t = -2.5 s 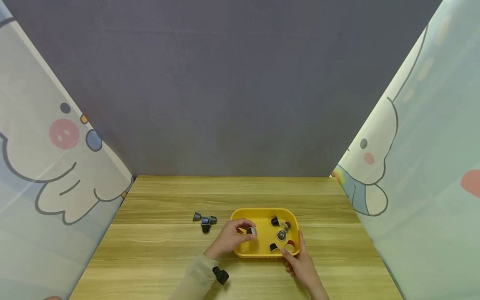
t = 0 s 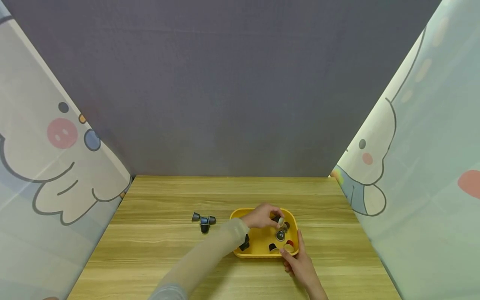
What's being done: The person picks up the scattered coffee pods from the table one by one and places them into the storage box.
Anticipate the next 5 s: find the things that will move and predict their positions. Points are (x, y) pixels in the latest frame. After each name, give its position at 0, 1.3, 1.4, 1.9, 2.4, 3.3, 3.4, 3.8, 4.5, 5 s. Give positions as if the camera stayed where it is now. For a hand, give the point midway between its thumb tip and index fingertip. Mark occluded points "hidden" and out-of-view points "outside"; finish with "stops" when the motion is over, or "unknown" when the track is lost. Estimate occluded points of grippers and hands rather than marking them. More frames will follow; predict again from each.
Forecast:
black coffee pod with silver lid: (278, 220) (273, 228) stops
left hand: (283, 228) (285, 223) (285, 222) (277, 218) (264, 212) (228, 210) (223, 210) (207, 211) (205, 224) (206, 233)

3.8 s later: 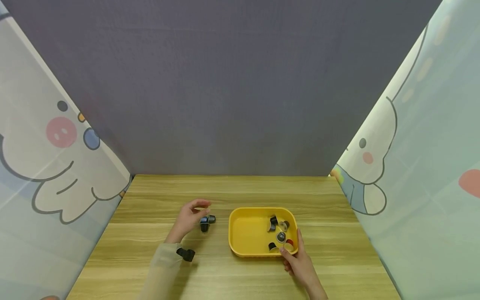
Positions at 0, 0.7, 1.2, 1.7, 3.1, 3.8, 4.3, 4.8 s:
black coffee pod: (204, 227) (204, 227) (204, 228) (201, 232) (204, 225) (209, 221) (214, 221) (224, 223)
left hand: (207, 210) (205, 224) (206, 232) (206, 238) (205, 231) (210, 227) (216, 227) (227, 229)

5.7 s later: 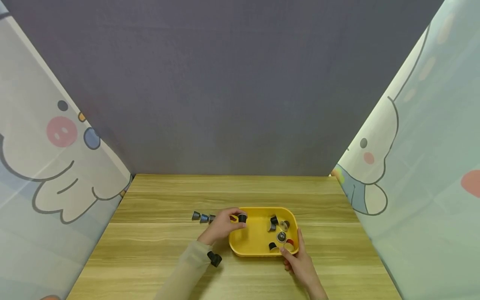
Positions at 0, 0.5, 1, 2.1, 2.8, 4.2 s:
black coffee pod: (242, 218) (250, 215) (260, 217) (270, 215) (270, 217) hidden
left hand: (246, 225) (254, 221) (265, 224) (276, 223) stops

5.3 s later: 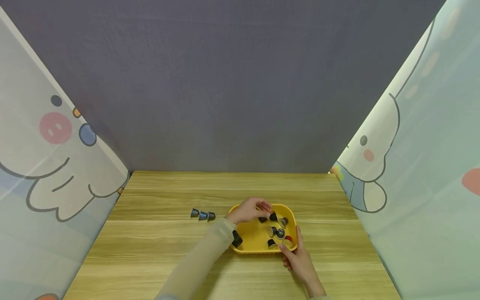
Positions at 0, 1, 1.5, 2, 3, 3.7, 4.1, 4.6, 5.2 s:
left hand: (271, 215) (261, 213) (256, 216) (249, 222) (228, 219) (216, 221) (217, 223) (216, 225) (206, 218)

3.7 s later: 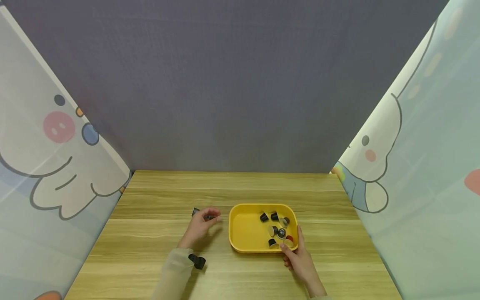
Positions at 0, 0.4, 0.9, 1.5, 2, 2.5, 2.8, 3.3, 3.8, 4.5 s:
dark gray coffee pod: (210, 217) (210, 217) (210, 217) (210, 217) (212, 215) (214, 221) (215, 223) (214, 223) (216, 216) (230, 208)
left hand: (217, 220) (218, 223) (217, 224) (207, 217) (212, 218) (217, 226) (218, 228) (217, 228) (218, 221) (233, 212)

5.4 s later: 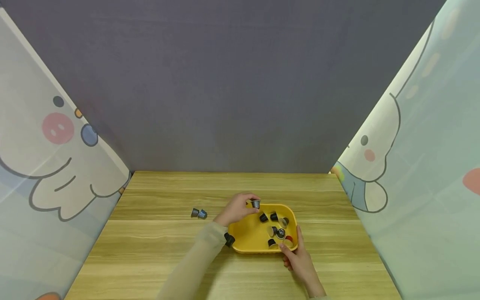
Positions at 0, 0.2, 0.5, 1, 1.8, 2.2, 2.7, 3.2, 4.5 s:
dark gray coffee pod: (256, 204) (260, 205) (267, 209) (271, 214) (271, 224) stops
left hand: (261, 209) (265, 211) (271, 215) (276, 220) (270, 212) (264, 210) (250, 210) (239, 215) (215, 217)

